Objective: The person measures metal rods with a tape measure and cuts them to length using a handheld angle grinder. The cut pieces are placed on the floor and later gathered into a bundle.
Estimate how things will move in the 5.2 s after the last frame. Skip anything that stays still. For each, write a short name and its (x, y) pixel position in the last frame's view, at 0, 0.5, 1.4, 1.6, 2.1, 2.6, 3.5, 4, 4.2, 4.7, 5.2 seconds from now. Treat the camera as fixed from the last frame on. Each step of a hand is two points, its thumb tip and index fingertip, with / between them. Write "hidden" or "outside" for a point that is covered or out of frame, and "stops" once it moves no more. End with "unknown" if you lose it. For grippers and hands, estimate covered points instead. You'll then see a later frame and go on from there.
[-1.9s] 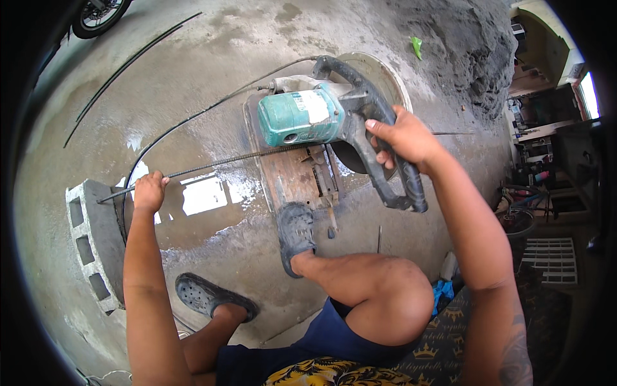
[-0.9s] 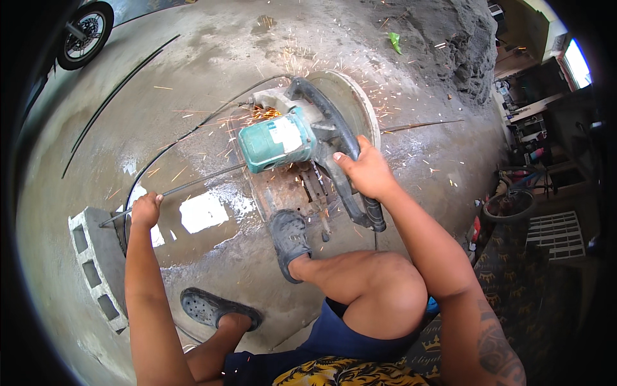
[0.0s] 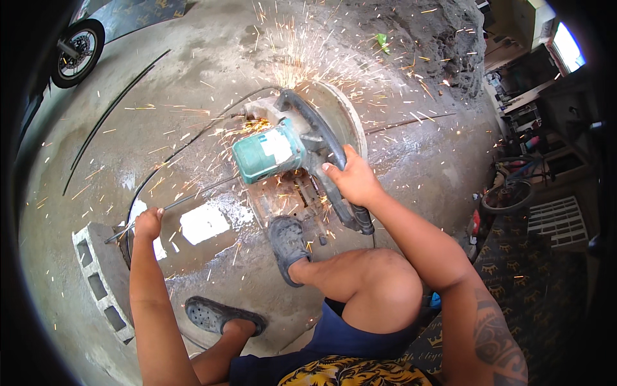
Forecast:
teal chop saw: (294, 150) (295, 149) (290, 116) (288, 112) (294, 119) stops
long steel rebar rod: (207, 188) (212, 186) (134, 247) (56, 222) (99, 74) stops
long steel rebar rod: hidden hidden (442, 134) (442, 134) (442, 134) (442, 134) (442, 134) (413, 173) (401, 187) (411, 181) (397, 180)
short steel rod: (373, 241) (373, 241) (373, 241) (373, 241) (373, 241) (366, 248) (352, 171) (370, 230) (370, 234) (365, 239) (365, 239)
left hand: (161, 210)/(156, 215) (161, 209)/(155, 214) (114, 293)/(112, 304) (53, 233)/(50, 245) (154, 293)/(137, 278) (158, 342)/(140, 327) (145, 328)/(131, 319) (139, 320)/(122, 303) (139, 319)/(123, 302) (193, 322)/(179, 303) (299, 231)/(281, 245)
right hand: (329, 165)/(344, 152) (326, 174)/(342, 156) (307, 68)/(316, 75) (304, 71)/(315, 73) (415, 195)/(418, 190) (363, 274)/(370, 273) (350, 194)/(347, 199) (369, 249)/(366, 254) (368, 257)/(371, 259) (362, 219)/(360, 223) (288, 252)/(282, 257)

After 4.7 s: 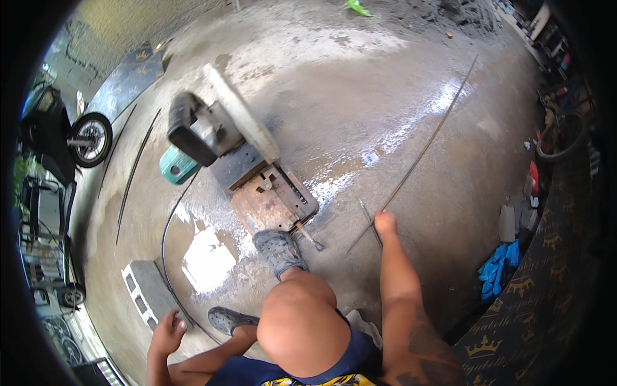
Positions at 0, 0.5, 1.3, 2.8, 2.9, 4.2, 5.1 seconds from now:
teal chop saw: (220, 145) (220, 145) (220, 145) (241, 171) (241, 170) (236, 175) (219, 159)
long steel rebar rod: (424, 150) (358, 164) (229, 199) (216, 218) stops
left hand: (183, 324)/(177, 311) (272, 243)/(266, 258) (195, 234)/(189, 241) (186, 243)/(180, 249) stops
right hand: (376, 209)/(377, 213) (263, 265)/(261, 270) (285, 198)/(285, 194) (249, 177)/(273, 150) (251, 178)/(273, 151) (247, 183)/(268, 158) (216, 146)/(234, 135)

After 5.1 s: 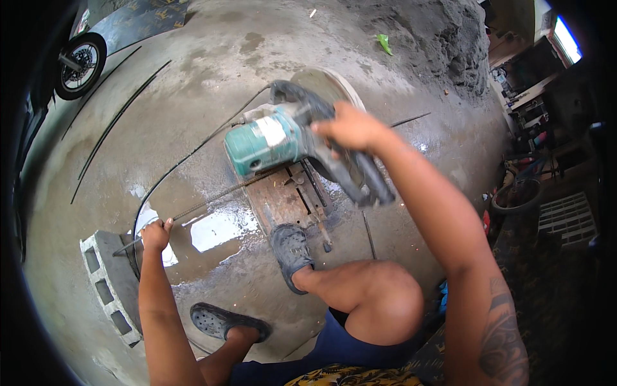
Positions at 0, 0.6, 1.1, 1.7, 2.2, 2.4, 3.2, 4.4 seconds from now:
teal chop saw: (289, 140) (295, 127) stops
long steel rebar rod: (212, 199) (165, 257) (138, 151) stops
long steel rebar rod: (407, 121) (407, 121) (407, 121) (407, 121) (407, 121) (432, 164) (419, 182) (236, 198)
short steel rod: (369, 236) (369, 236) (371, 237) (368, 238) (365, 171) (388, 202) (367, 236) (367, 236)
left hand: (170, 221)/(162, 230) (134, 304)/(132, 315) (65, 186)/(46, 186) (130, 335)/(113, 317) (124, 328)/(113, 315) (127, 316)/(116, 302) (160, 326)/(149, 314) (201, 215)/(188, 223)
right hand: (316, 128)/(329, 126) (362, 41)/(375, 32) (367, 268)/(375, 263) (368, 268)/(371, 268) (361, 197)/(358, 202) (379, 232)/(375, 238) (353, 216)/(355, 221) (326, 257)/(316, 252)

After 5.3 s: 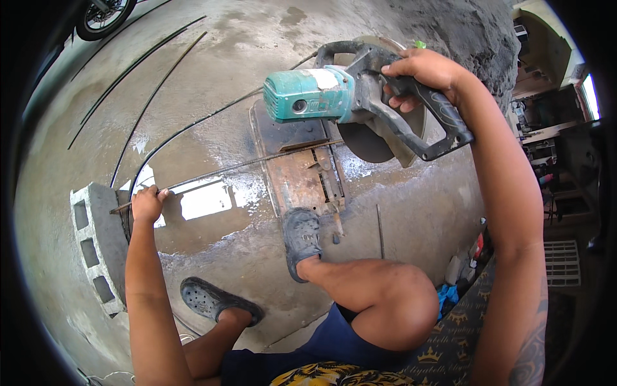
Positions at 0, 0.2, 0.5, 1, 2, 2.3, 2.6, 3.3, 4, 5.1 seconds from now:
teal chop saw: (339, 101) (337, 106) (332, 126) (329, 135) (327, 139) (325, 141) (326, 141) (327, 136) (330, 98) (326, 103)
long steel rebar rod: (231, 168) (228, 169) (227, 168) (227, 169) (226, 169) (226, 168) (227, 167) (224, 168) (179, 211) (116, 283)
left hand: (166, 192)/(156, 195) (164, 192)/(154, 195) (164, 190)/(153, 194) (164, 190)/(153, 194) (162, 192)/(152, 195) (163, 192)/(153, 195) (163, 191)/(153, 194) (162, 190)/(151, 194) (124, 231)/(112, 241) (222, 312)/(222, 306)
right hand: (384, 70)/(388, 81) (384, 89)/(388, 86) (374, 135)/(386, 135) (370, 159)/(380, 150) (365, 167)/(378, 154) (365, 167)/(378, 153) (366, 167)/(380, 153) (367, 155)/(379, 149) (397, 72)/(406, 54) (369, 271)/(378, 268)

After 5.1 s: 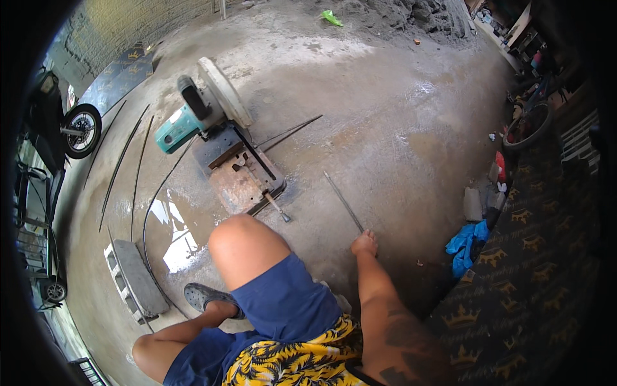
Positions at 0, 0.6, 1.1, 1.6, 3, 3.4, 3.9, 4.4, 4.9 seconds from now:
long steel rebar rod: (137, 176) (137, 176) (137, 176) (137, 176) (137, 176) (137, 176) (154, 161) (113, 145) (122, 141)
long steel rebar rod: (125, 280) (125, 280) (125, 280) (102, 265) (100, 129) (132, 107) (135, 88) (132, 123) (138, 157)
short steel rod: (345, 205) (326, 202) (289, 164) (327, 197) (134, 123) hidden hidden hidden hidden
bundle of steel rods: (119, 164) (119, 164) (119, 164) (119, 164) (119, 164) (119, 164) (119, 164) (119, 164) (140, 162)
left hand: (232, 314)/(233, 309) (226, 319)/(231, 314) (227, 322)/(234, 317) (150, 345)/(156, 353) (93, 250)/(99, 265) (125, 185)/(123, 193) (146, 178)/(146, 179) (112, 151)/(113, 150) (111, 144)/(107, 142)
right hand: (357, 240)/(368, 234) (339, 237)/(347, 235) (304, 192)/(307, 196) (348, 228)/(352, 230) (90, 172)/(91, 179) (129, 131)/(130, 135) (135, 94)/(135, 99) (125, 139)/(126, 141) (130, 168)/(138, 174)

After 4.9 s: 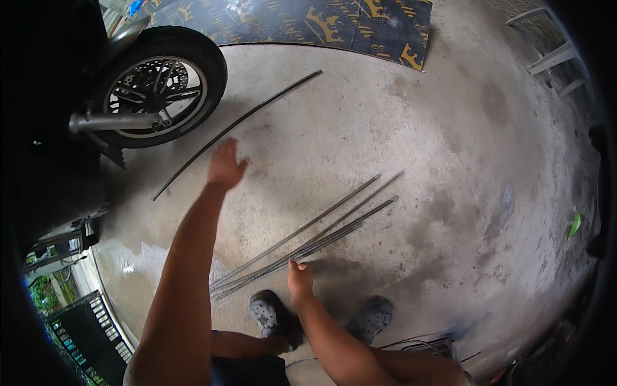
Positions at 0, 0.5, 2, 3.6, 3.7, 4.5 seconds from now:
long steel rebar rod: (231, 126) (254, 159) hidden hidden hidden hidden
long steel rebar rod: (308, 243) (310, 230) hidden hidden hidden hidden
bundle of steel rods: (308, 250) (308, 253) (292, 219) outside outside (572, 128)
left hand: (246, 160)/(233, 141) (266, 195)/(260, 171) (267, 240)/(265, 226) (457, 86)/(442, 67) (459, 88)/(446, 71) (478, 172)/(458, 161)
right hand: (288, 260)/(296, 266) (295, 251)/(300, 259) (283, 217)/(286, 231) outside outside unknown

